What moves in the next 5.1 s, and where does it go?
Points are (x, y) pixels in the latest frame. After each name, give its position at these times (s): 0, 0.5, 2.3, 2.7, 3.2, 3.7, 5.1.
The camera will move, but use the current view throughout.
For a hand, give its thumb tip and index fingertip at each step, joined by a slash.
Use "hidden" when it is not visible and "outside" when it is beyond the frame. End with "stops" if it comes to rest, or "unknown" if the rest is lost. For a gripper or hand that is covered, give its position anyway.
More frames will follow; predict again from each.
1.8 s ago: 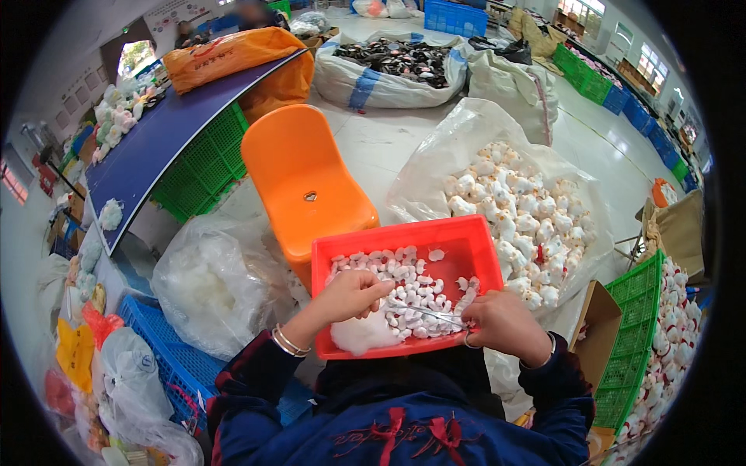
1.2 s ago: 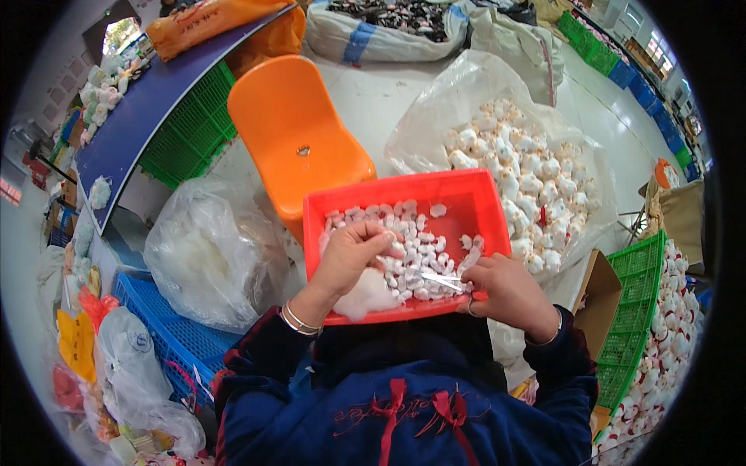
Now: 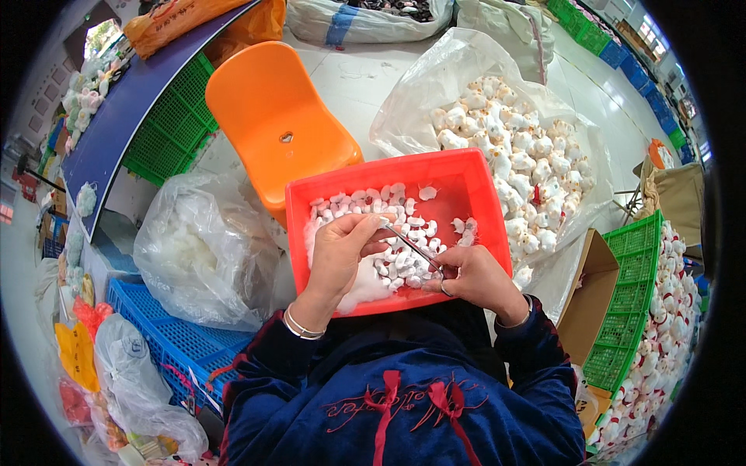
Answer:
metal forceps: (417, 249) (416, 248) (431, 265) (431, 268) (433, 269) (431, 280) (454, 265)
small white fabric piece: (384, 221) (385, 222) (397, 250) (394, 246) (400, 249) (393, 267) (419, 248)
left hand: (370, 216)/(384, 216) (370, 218)/(384, 217) (386, 244)/(399, 243) (385, 242)/(393, 243) (403, 253)/(407, 256) (393, 272)/(391, 267) (408, 256)/(420, 244)
right hand: (425, 286)/(437, 273) (422, 282)/(439, 270) (439, 309)/(438, 272) (435, 311)/(432, 284) (435, 306)/(445, 290) (444, 315)/(461, 296) (466, 302)/(481, 285)

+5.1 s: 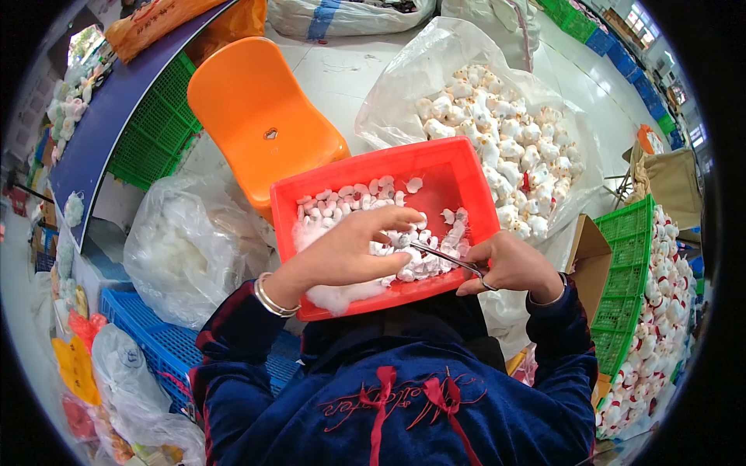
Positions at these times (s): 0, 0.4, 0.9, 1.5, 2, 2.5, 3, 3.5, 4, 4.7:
metal forceps: (446, 256) (440, 267) (448, 249) (463, 242) (442, 248) (446, 245) (422, 250) (412, 250) (409, 246) (421, 232)
small white fabric piece: (410, 241) (396, 254) (407, 237) (380, 232) (396, 236) (403, 229) (381, 216) (386, 216) (375, 219) (338, 258)
left hand: (400, 250)/(411, 237) (390, 255)/(392, 250) (405, 251)/(416, 237) (369, 229)/(383, 224) (381, 233)/(394, 227) (392, 233)/(397, 231) (379, 221)/(377, 222) (383, 230)/(382, 228) (380, 228)/(387, 222) (335, 263)/(332, 264)
right hand: (460, 293)/(474, 276) (458, 298)/(471, 283) (471, 279)/(482, 264) (486, 271)/(500, 261) (477, 277)/(487, 264) (466, 279)/(483, 268) (428, 299)/(440, 275) (408, 298)/(426, 286) (419, 286)/(434, 272) (446, 260)/(442, 233)

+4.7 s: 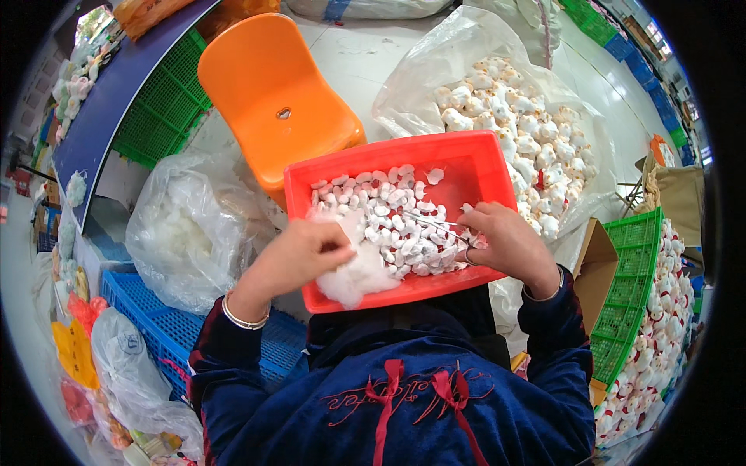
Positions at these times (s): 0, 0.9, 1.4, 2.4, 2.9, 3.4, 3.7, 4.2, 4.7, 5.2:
metal forceps: (438, 225) (468, 235) (450, 241) (450, 223) (452, 225) (452, 229) (456, 232) (455, 238) (455, 234) (455, 230)
small white fabric piece: (352, 247) (354, 199) (355, 167) (393, 195) (399, 204) (398, 209) (402, 212) (401, 209) (405, 197) (418, 213)
tuft of white stuffing: (359, 266) (409, 202) (399, 232) (419, 216) (422, 219) (422, 229) (426, 230) (422, 234) (448, 228) (434, 231)
left hand: (349, 253)/(346, 253) (362, 249)/(358, 251) (340, 164)/(353, 174) (393, 205)/(395, 192) (398, 213)/(394, 206) (398, 221)/(396, 209) (397, 227)/(398, 217) (399, 220)/(401, 213) (407, 209)/(407, 204) (414, 223)/(414, 217)
right hand: (462, 255)/(460, 227) (471, 270)/(461, 244) (455, 274)/(456, 242) (457, 255)/(462, 231) (462, 259)/(465, 234) (463, 260)/(464, 234) (463, 261)/(465, 235) (457, 264)/(460, 237) stops

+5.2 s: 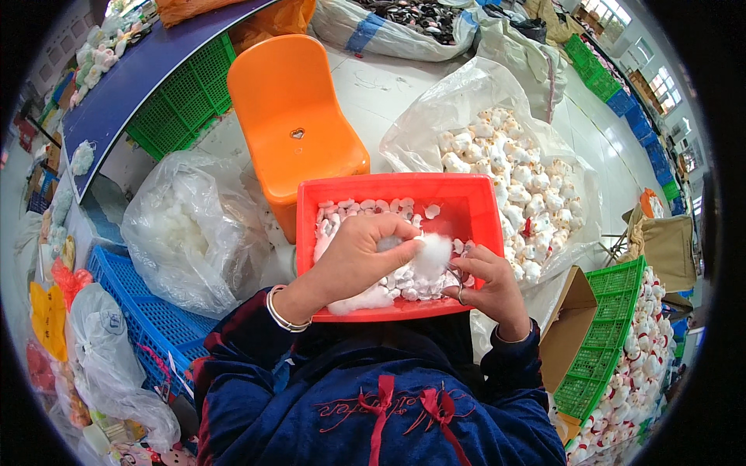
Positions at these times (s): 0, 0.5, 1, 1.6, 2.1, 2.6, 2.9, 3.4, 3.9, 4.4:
metal forceps: (446, 261) (446, 257) (446, 252) (444, 247) (433, 255) (438, 254) (433, 268) (436, 257) (436, 261) (429, 260)
small white fabric piece: (418, 239) (402, 235) (405, 226) (386, 228) (398, 232) (395, 226) (415, 249) (397, 233) (385, 231) (397, 237)
tuft of white stuffing: (432, 254) (419, 249) (416, 244) (400, 243) (409, 244) (406, 237) (413, 258) (406, 245) (399, 240) (404, 246)
left hand: (414, 247)/(414, 242) (401, 243)/(399, 235) (403, 238)/(403, 233) (395, 236)/(396, 233) (398, 240)/(402, 238) (397, 237)/(400, 232) (406, 248)/(409, 243) (394, 239)/(397, 234) (388, 238)/(390, 239) (395, 244)/(399, 244)
right hand: (446, 294)/(451, 264) (455, 289)/(456, 257) (463, 288)/(466, 260) (469, 286)/(468, 248) (454, 286)/(454, 261) (457, 290)/(456, 259) (446, 292)/(444, 269) (451, 290)/(453, 267) (461, 286)/(462, 246) (451, 290)/(451, 264)

